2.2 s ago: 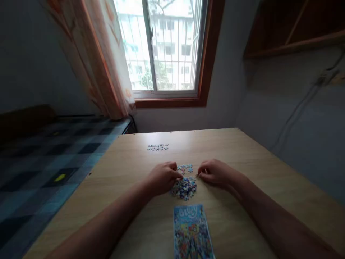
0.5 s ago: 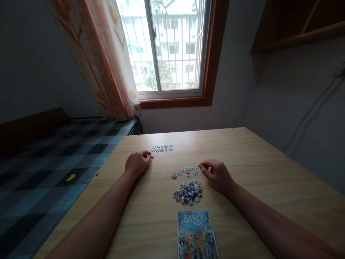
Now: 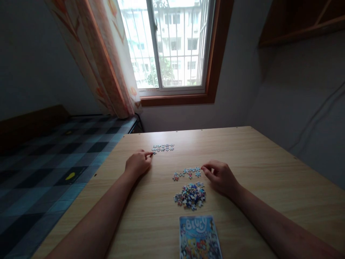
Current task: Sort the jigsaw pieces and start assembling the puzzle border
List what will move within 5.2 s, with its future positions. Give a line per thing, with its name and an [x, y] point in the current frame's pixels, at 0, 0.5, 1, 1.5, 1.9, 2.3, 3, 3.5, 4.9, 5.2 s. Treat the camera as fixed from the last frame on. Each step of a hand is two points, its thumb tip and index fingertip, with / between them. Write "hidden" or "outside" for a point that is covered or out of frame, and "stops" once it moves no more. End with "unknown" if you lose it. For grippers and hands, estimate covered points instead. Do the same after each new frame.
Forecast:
light blue jigsaw piece: hidden hidden hidden hidden hidden hidden hidden [184, 186] [161, 157] [162, 157]
left hand: [149, 157]/[152, 155] [150, 157]/[153, 154] [149, 155]/[152, 151] [175, 174]/[185, 176] [180, 185]/[190, 189] [182, 183]/[194, 182] [187, 187]/[197, 185] [179, 184]/[187, 185] [158, 164]/[158, 163] [163, 165]/[160, 162]
right hand: [203, 169]/[202, 172] [203, 169]/[202, 173] [205, 180]/[199, 181] [212, 182]/[200, 185] [205, 184]/[195, 186] [211, 181]/[201, 185] [212, 179]/[205, 185] [213, 167]/[207, 169] [213, 169]/[206, 171] [212, 170]/[206, 172]

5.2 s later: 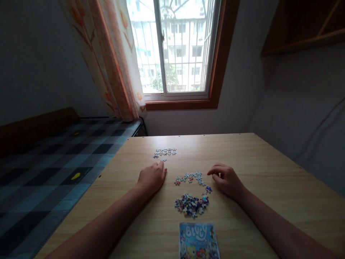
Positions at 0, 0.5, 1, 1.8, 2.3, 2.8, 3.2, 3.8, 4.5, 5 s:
light blue jigsaw piece: [164, 160] [166, 160] [172, 156] [174, 156] stops
blue and purple jigsaw piece: [209, 189] [209, 189] [209, 189] [209, 189] [213, 181] [196, 165] [196, 165] [174, 166] [169, 157] [169, 157]
left hand: [165, 169]/[163, 165] [170, 166]/[169, 165] [175, 163]/[173, 158] [175, 163]/[173, 157] [179, 168]/[182, 168] [188, 170]/[191, 165] [192, 173]/[195, 166] [174, 167]/[173, 169] [168, 158]/[169, 160] [169, 158]/[169, 160]
right hand: [214, 176]/[208, 177] [214, 175]/[208, 177] [214, 176]/[208, 177] [215, 178]/[207, 179] [222, 182]/[214, 185] [208, 169]/[203, 161] [206, 169]/[202, 163] [213, 168]/[207, 166] [212, 169]/[207, 169] [212, 170]/[207, 170]

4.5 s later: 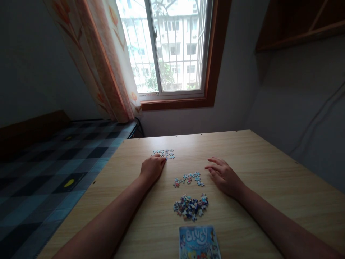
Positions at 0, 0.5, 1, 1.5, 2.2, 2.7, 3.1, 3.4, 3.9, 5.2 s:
bright turquoise jigsaw piece: hidden hidden hidden [204, 197] [206, 198] [214, 191] [212, 196] stops
left hand: [165, 160]/[166, 162] [166, 160]/[166, 162] [166, 161]/[166, 163] [170, 161]/[169, 165] [175, 167]/[167, 175] stops
right hand: [211, 169]/[205, 170] [210, 170]/[205, 170] [210, 170]/[205, 170] [207, 183]/[205, 184] [208, 199]/[208, 198] [213, 181]/[212, 182] [208, 197]/[205, 193] [209, 196]/[205, 193] [211, 186]/[208, 189] [194, 212]/[192, 203]

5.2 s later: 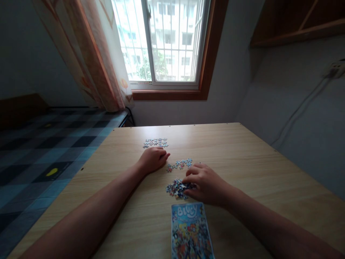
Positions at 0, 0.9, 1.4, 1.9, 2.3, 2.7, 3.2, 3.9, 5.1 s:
multicolored jigsaw piece: hidden hidden hidden [186, 181] [183, 165] [147, 143] [145, 148] hidden [151, 153]
left hand: [169, 154]/[162, 162] [170, 154]/[162, 162] [170, 155]/[163, 162] [174, 160]/[167, 165] [184, 167]/[178, 170] [147, 146]/[148, 147] [144, 147]/[147, 148] [169, 153]/[174, 151] [144, 146]/[145, 147]
right hand: [185, 193]/[183, 186] [191, 177]/[187, 172] [189, 189]/[187, 185] [188, 183]/[186, 185] [192, 171]/[190, 173] [197, 166]/[195, 167] [204, 155]/[204, 155] [201, 160]/[198, 162] [206, 160]/[200, 160]

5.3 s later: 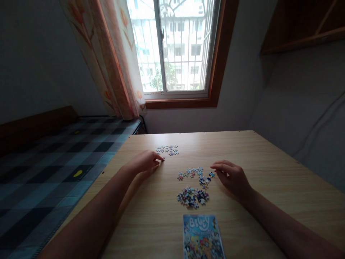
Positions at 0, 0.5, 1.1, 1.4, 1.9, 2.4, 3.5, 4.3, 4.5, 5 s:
pinkish patterned jigsaw piece: hidden hidden hidden hidden hidden hidden hidden [192, 193] [192, 193] [174, 160]
left hand: [157, 162]/[163, 161] [156, 161]/[164, 157] [156, 160]/[163, 156] [156, 160]/[162, 156] [155, 159]/[162, 155] [160, 159]/[160, 162] [169, 162]/[169, 167] [184, 200]/[190, 202] [184, 200]/[189, 203] [174, 160]/[172, 162]

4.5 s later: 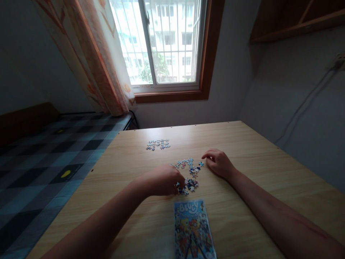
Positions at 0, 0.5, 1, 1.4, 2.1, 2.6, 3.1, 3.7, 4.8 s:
pinkish patterned jigsaw piece: [182, 183] [164, 154] [157, 157] [157, 153] [157, 151] stops
left hand: [174, 190]/[179, 193] [165, 154]/[163, 156] [155, 160]/[155, 162] [157, 160]/[157, 162] [157, 159]/[158, 156] [158, 158]/[158, 157] [157, 158]/[157, 154] [158, 156]/[158, 154] [165, 159]/[162, 164]

